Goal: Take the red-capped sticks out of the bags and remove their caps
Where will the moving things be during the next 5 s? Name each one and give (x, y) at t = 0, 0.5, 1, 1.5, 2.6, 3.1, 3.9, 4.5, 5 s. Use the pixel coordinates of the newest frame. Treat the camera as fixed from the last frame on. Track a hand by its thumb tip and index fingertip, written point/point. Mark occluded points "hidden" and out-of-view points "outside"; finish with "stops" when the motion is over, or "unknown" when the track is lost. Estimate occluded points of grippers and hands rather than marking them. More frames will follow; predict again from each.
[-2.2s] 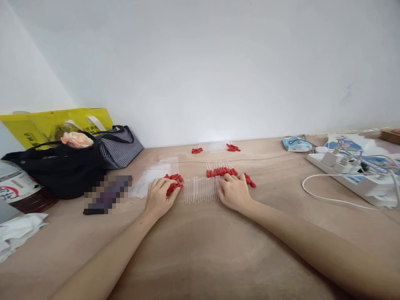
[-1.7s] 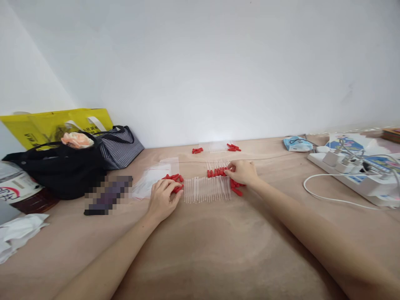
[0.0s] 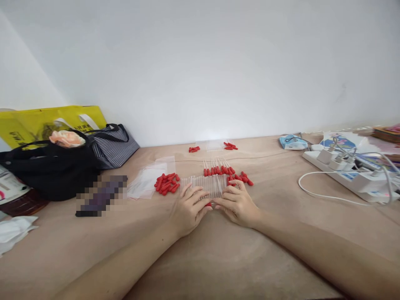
red cap: (208, 204) (189, 203) (158, 176) (160, 179) hidden hidden hidden hidden hidden
clear glass stick: (214, 205) (222, 200) (225, 184) (222, 187) hidden (225, 187) hidden hidden hidden
red cap: (231, 170) (231, 170) (231, 170) (231, 170) (227, 170) (228, 170) (216, 198) (226, 190) (242, 171)
clear glass stick: (226, 163) (226, 163) (226, 163) (226, 163) (223, 164) (216, 167) (208, 198) (196, 189) (195, 181)
left hand: (210, 208)/(212, 204) (192, 206)/(195, 208) (162, 179)/(161, 174) (189, 198)/(191, 194) (234, 204)/(223, 181) (200, 198)/(196, 181) (203, 196)/(206, 200) (193, 190)/(196, 191) (198, 182)/(198, 176)
right hand: (218, 206)/(214, 204) (225, 201)/(224, 202) (231, 181)/(225, 180) (220, 185)/(220, 183) (221, 168)/(229, 174) (231, 173)/(233, 175) (219, 199)/(219, 199) (230, 191)/(228, 191) (241, 171)/(242, 173)

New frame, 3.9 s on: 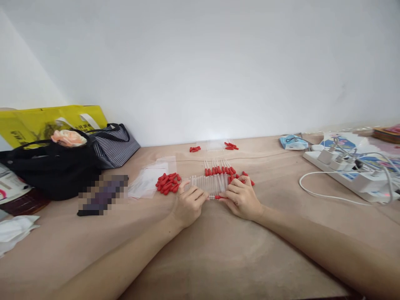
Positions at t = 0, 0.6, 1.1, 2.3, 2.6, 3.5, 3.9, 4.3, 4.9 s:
red cap: (217, 197) (228, 189) (243, 171) (241, 174) hidden hidden hidden hidden hidden
clear glass stick: (209, 197) (198, 188) (196, 180) (190, 189) (190, 189) hidden hidden hidden hidden
red cap: (231, 170) (231, 170) (231, 170) (232, 170) (228, 171) (216, 202) (216, 204) (226, 190) (238, 169)
clear glass stick: (226, 163) (226, 163) (226, 163) (227, 163) (218, 164) (207, 202) (207, 203) (188, 181) (187, 186)
left hand: (205, 195)/(208, 199) (194, 190)/(198, 191) (199, 181)/(199, 176) (192, 194)/(192, 195) (193, 193)/(194, 186) (204, 201)/(205, 202) (202, 201)/(205, 203) (186, 187)/(188, 186) (189, 186)/(189, 182)
right hand: (220, 198)/(221, 198) (231, 190)/(229, 191) (242, 171)/(243, 172) (231, 168)/(236, 169) (229, 173)/(232, 175) (220, 202)/(219, 204) (221, 204)/(221, 207) (227, 192)/(226, 191) (238, 172)/(241, 173)

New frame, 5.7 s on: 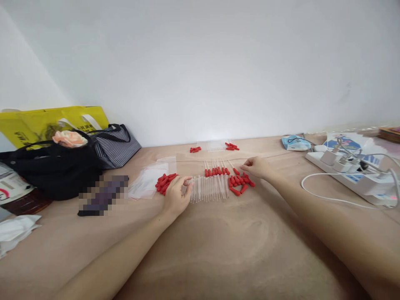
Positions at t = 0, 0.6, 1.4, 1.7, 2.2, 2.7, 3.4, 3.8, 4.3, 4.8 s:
red cap: (236, 172) (239, 162) (218, 201) (218, 203) (220, 205) (242, 184) (245, 188) (245, 188) (245, 188) hidden
clear glass stick: (230, 164) (232, 151) (210, 201) (210, 203) (209, 204) (180, 181) (185, 186) (185, 189) (184, 190) hidden
red cap: hidden hidden hidden hidden (227, 171) (227, 171) (227, 171) (227, 171) (219, 177) (208, 186)
clear glass stick: hidden hidden hidden hidden (223, 163) (223, 163) (223, 163) (223, 163) (221, 167) (217, 173)
left hand: (191, 183)/(191, 179) (194, 187)/(192, 178) (210, 200)/(209, 202) (210, 201)/(209, 203) (206, 201)/(207, 204) (181, 182)/(183, 180) (186, 182)/(186, 180) (187, 182)/(187, 179) (186, 176)/(187, 175) (209, 190)/(210, 188)
right hand: (241, 167)/(245, 170) (238, 164)/(239, 166) (220, 203)/(220, 201) (222, 205)/(222, 206) (226, 206)/(225, 209) (241, 188)/(239, 185) (245, 179)/(247, 180) (229, 168)/(234, 171) unknown

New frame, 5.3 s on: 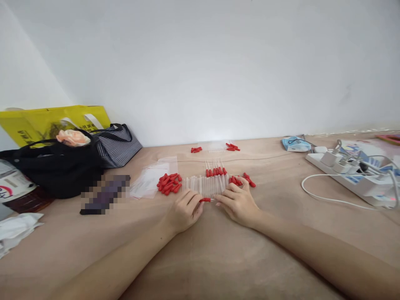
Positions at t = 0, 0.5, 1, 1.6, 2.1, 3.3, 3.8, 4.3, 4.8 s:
red cap: (206, 200) (205, 211) (165, 177) (168, 178) hidden hidden hidden hidden hidden
clear glass stick: (214, 200) (214, 210) (220, 187) (218, 190) (218, 190) hidden hidden hidden hidden
red cap: (224, 171) (224, 171) (224, 171) (224, 171) (224, 171) (196, 190) (203, 207) (178, 196) (169, 176)
clear glass stick: (221, 163) (221, 163) (221, 163) (221, 163) (221, 163) (211, 182) (214, 206) (218, 199) (217, 186)
left hand: (202, 203)/(204, 201) (206, 211)/(202, 211) (167, 187)/(172, 178) (180, 181)/(176, 180) (192, 198)/(189, 188) (199, 192)/(199, 190) (202, 207)/(201, 208) (177, 197)/(181, 196) (173, 177)/(173, 177)
right hand: (219, 202)/(215, 199) (218, 210)/(217, 211) (225, 192)/(218, 188) (213, 190)/(217, 187) (216, 185)/(220, 178) (211, 188)/(211, 182) (219, 207)/(219, 208) (226, 202)/(222, 201) (219, 179)/(216, 182)

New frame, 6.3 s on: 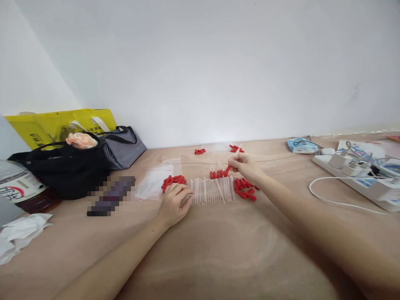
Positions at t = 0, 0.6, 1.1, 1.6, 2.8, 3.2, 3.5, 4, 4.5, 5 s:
red cap: (227, 169) (207, 205) (207, 215) (167, 180) (171, 181) hidden hidden hidden hidden hidden
clear glass stick: (236, 156) (216, 203) (217, 214) (228, 190) (227, 192) (227, 192) hidden hidden hidden hidden
red cap: hidden (225, 174) (225, 174) (225, 174) (225, 174) (225, 174) (219, 182) (202, 205) (205, 213) (207, 219)
clear glass stick: hidden (222, 166) (222, 166) (222, 166) (222, 166) (222, 166) (222, 174) (220, 197) (216, 213) (217, 218)
left hand: (193, 196)/(194, 194) (208, 205)/(210, 202) (208, 214)/(204, 216) (168, 181)/(170, 174) (175, 187)/(175, 181) (175, 187)/(176, 182) (177, 188)/(178, 183) (203, 209)/(206, 202) (207, 215)/(208, 212) (206, 219)/(202, 222)
right hand: (228, 162)/(227, 164) (220, 207)/(217, 203) (222, 214)/(221, 215) (231, 191)/(225, 187) (223, 183)/(224, 179) (225, 172)/(226, 171) unknown

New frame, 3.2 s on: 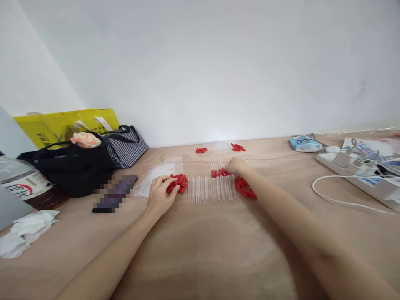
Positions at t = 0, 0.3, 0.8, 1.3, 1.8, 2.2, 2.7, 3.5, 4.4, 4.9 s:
red cap: (227, 172) (221, 180) (203, 203) (206, 210) (208, 216) (186, 201) (156, 182) (167, 181) (163, 186) (163, 186)
clear glass stick: (224, 165) (223, 172) (221, 195) (217, 210) (218, 216) (224, 205) (220, 186) (207, 188) stops
red cap: hidden (227, 172) (227, 172) (227, 172) (227, 172) (227, 172) (227, 172) (226, 170) (222, 185) (203, 204)
clear glass stick: hidden (222, 164) (222, 164) (222, 164) (222, 164) (222, 164) (222, 164) (222, 163) (235, 178) (215, 203)
left hand: (177, 186)/(178, 181) (178, 186)/(179, 181) (204, 206)/(207, 200) (208, 212)/(209, 210) (207, 216)/(203, 220) (184, 201)/(188, 197) (162, 181)/(160, 178) (170, 185)/(171, 183) (199, 202)/(201, 194) (206, 206)/(205, 204)

